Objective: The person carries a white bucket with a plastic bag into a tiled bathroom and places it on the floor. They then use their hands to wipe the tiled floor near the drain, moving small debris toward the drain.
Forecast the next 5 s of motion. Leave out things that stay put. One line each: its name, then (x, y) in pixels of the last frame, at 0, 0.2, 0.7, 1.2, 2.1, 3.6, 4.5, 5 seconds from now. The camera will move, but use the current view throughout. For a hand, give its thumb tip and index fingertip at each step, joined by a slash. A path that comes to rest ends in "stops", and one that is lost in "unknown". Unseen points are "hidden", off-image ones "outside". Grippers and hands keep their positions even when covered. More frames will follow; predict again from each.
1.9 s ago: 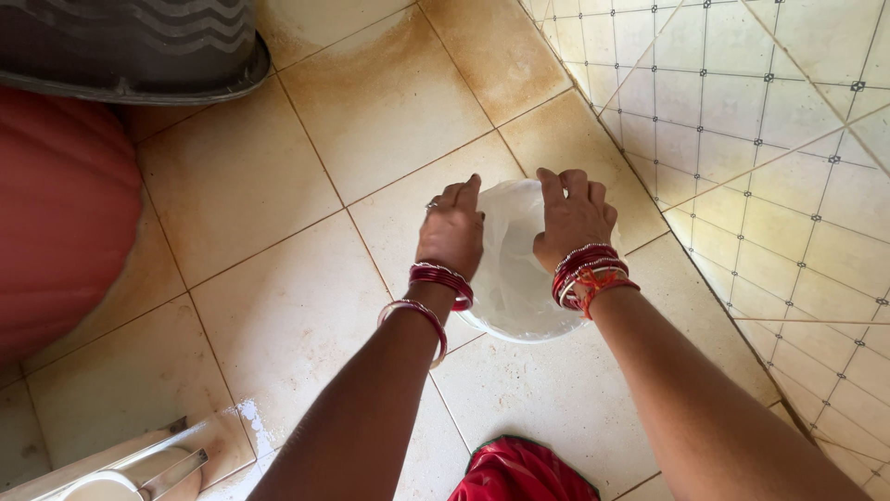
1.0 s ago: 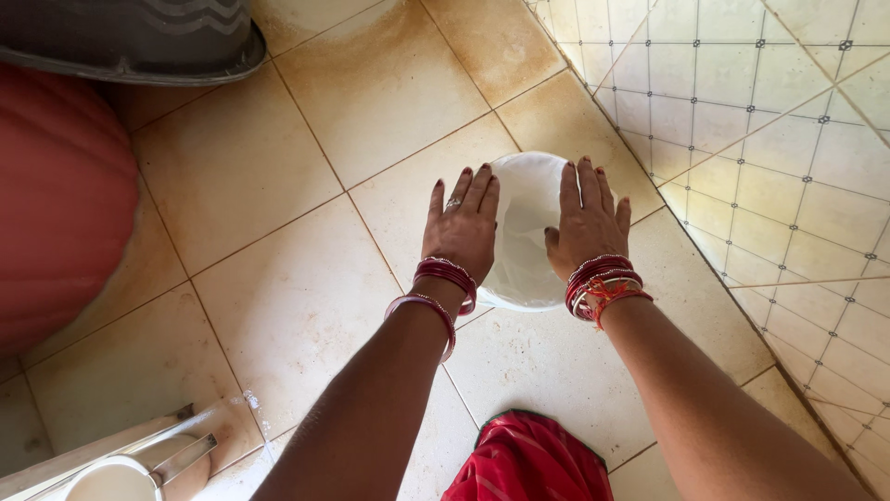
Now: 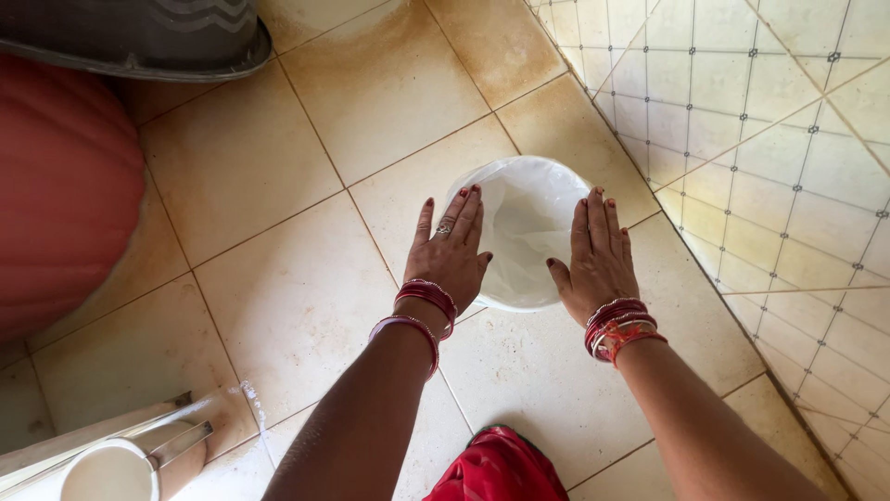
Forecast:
left hand: (489, 253)/(478, 200) (487, 251)/(472, 196) (487, 247)/(467, 189) (515, 261)/(505, 206) (499, 290)/(468, 179) (668, 462)/(684, 391) outside outside
right hand: (551, 259)/(585, 199) (554, 260)/(592, 200) (556, 260)/(596, 196) (531, 260)/(571, 208) (527, 282)/(567, 218) (701, 439)/(752, 409) outside outside

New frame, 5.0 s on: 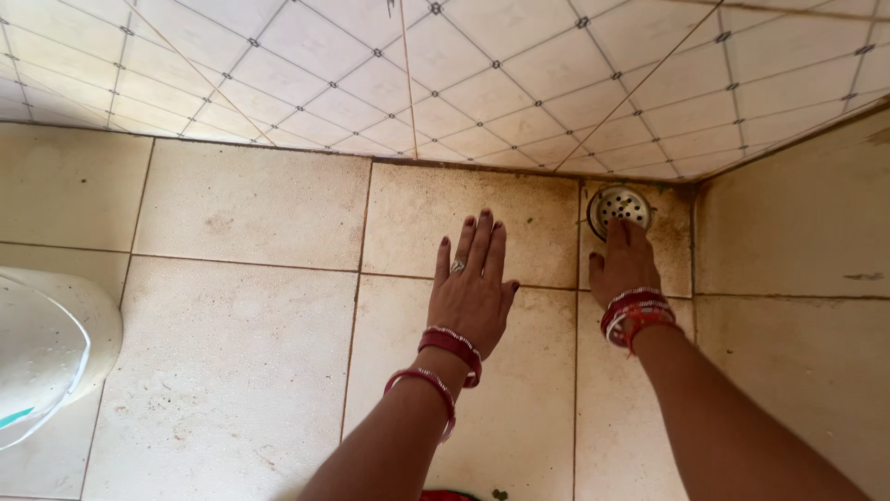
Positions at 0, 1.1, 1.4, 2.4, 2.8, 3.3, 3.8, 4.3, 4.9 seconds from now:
round perforated metal drain cover: (620, 212) (584, 237) stops
left hand: (515, 278)/(498, 222) (488, 258)/(471, 205) (476, 263)/(460, 211) (410, 280)/(389, 230) (436, 261)/(423, 203) (442, 260)/(432, 204) (395, 270)/(377, 216) (362, 281)/(343, 231) outside
right hand: (596, 252)/(619, 217) (591, 210)/(594, 184) (581, 209)/(589, 187) (523, 236)/(513, 200) (477, 247)/(474, 211) (477, 257)/(460, 221) (475, 261)/(451, 226) (450, 259)/(443, 262) (73, 286)/(69, 283)

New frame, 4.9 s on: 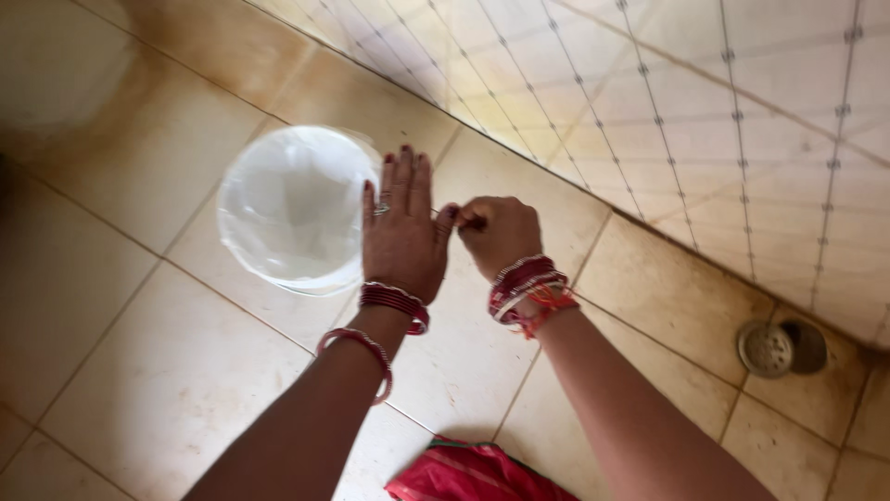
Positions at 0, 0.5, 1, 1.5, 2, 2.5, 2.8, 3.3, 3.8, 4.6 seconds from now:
small green leaf scrap: outside outside outside outside outside outside outside (642, 425) (633, 422) (657, 363)
left hand: (451, 205)/(418, 156) (349, 184)/(331, 153) (567, 285)/(555, 244) (681, 324)/(675, 285) (675, 331)/(669, 292) (674, 378)/(671, 328) (660, 393)/(660, 345) (671, 383)/(674, 335) (667, 363)/(674, 316) (696, 400)/(715, 356)
right hand: (462, 222)/(459, 219) (363, 190)/(354, 192) (588, 294)/(577, 294) (724, 342)/(729, 326) (739, 355)/(739, 346) (651, 457)/(651, 447) outside/(622, 494) (691, 422)/(683, 393) (617, 467)/(621, 423) (718, 442)/(751, 419)

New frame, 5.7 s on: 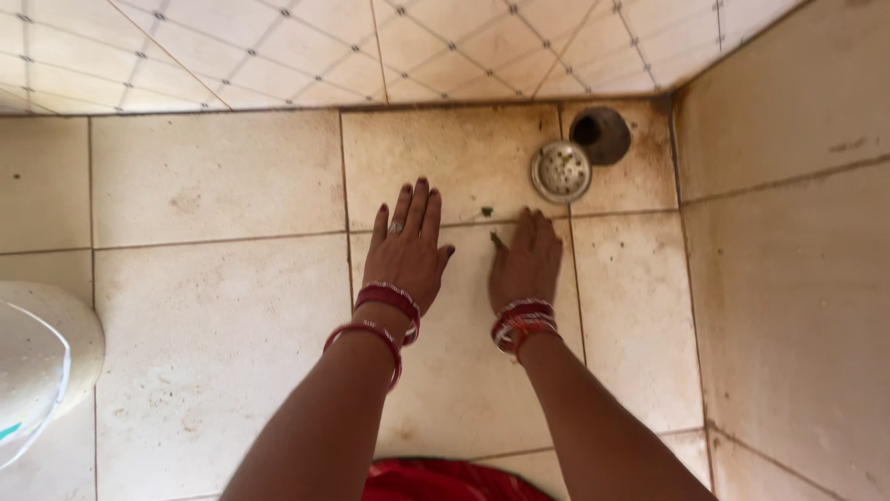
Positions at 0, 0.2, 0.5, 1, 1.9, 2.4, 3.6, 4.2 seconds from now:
round perforated metal drain cover: (560, 171) (560, 171) (562, 166) (529, 150) (610, 139) stops
left hand: (449, 248)/(432, 191) (443, 230)/(424, 178) (451, 217)/(432, 166) (475, 191)/(452, 134) (496, 186)/(476, 131) (495, 185)/(475, 131) (451, 209)/(427, 153) (447, 256)/(428, 206)
right hand: (503, 247)/(527, 207) (533, 220)/(552, 181) (551, 188)/(597, 151) (548, 146)/(540, 130) (626, 150)/(641, 130) (612, 159)/(633, 125) (507, 218)/(481, 189) (502, 246)/(475, 212)

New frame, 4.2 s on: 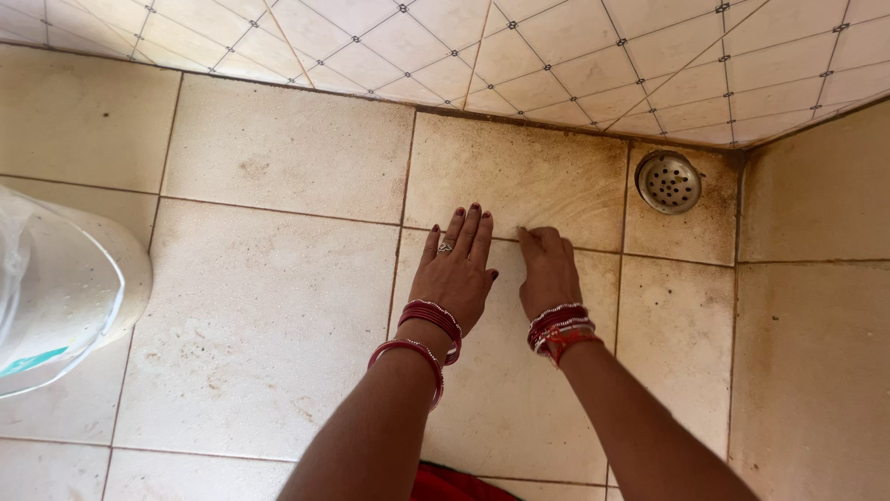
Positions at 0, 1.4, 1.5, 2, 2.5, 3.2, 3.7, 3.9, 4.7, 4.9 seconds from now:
small green leaf scrap: (521, 239) (521, 239) hidden hidden hidden (309, 230) (189, 238) (23, 221) outside outside
small green leaf scrap: (547, 260) (547, 260) hidden hidden hidden (244, 253) (114, 260) outside outside outside
left hand: (495, 270)/(486, 216) (419, 284)/(413, 225) (425, 285)/(416, 229) (414, 280)/(400, 223) (374, 259)/(362, 193) (179, 318)/(133, 239) (2, 375)/outside outside outside outside
right hand: (547, 269)/(526, 230) (508, 271)/(499, 228) (479, 274)/(464, 233) (453, 273)/(445, 264) (410, 195)/(407, 193) (213, 256)/(203, 252) (29, 285)/(15, 267) outside outside outside

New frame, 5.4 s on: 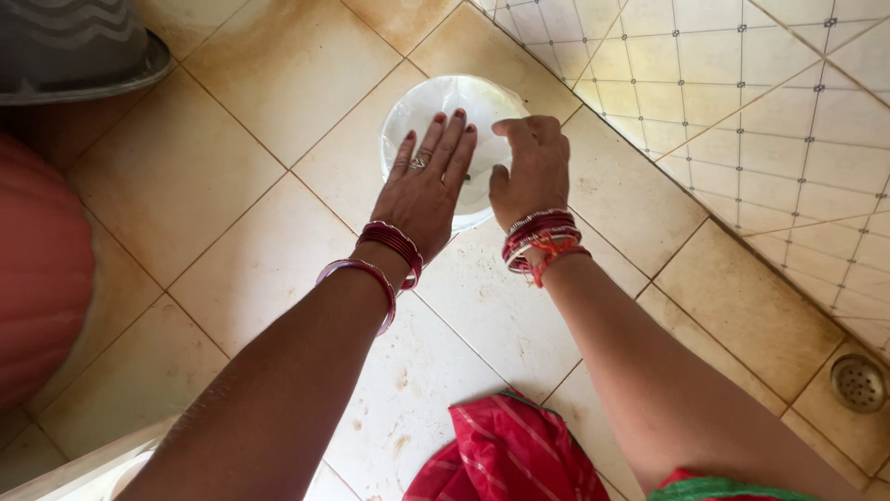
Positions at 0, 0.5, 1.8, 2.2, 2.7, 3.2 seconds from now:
left hand: (437, 183)/(469, 123) (523, 224)/(559, 169) (803, 360)/(860, 326) (756, 391)/(813, 367) (715, 452)/(764, 434) (698, 439)/(738, 421)
right hand: (499, 171)/(494, 129) (579, 235)/(588, 183) (825, 421)/(888, 417) (774, 460)/(835, 470) outside (726, 492)/outside

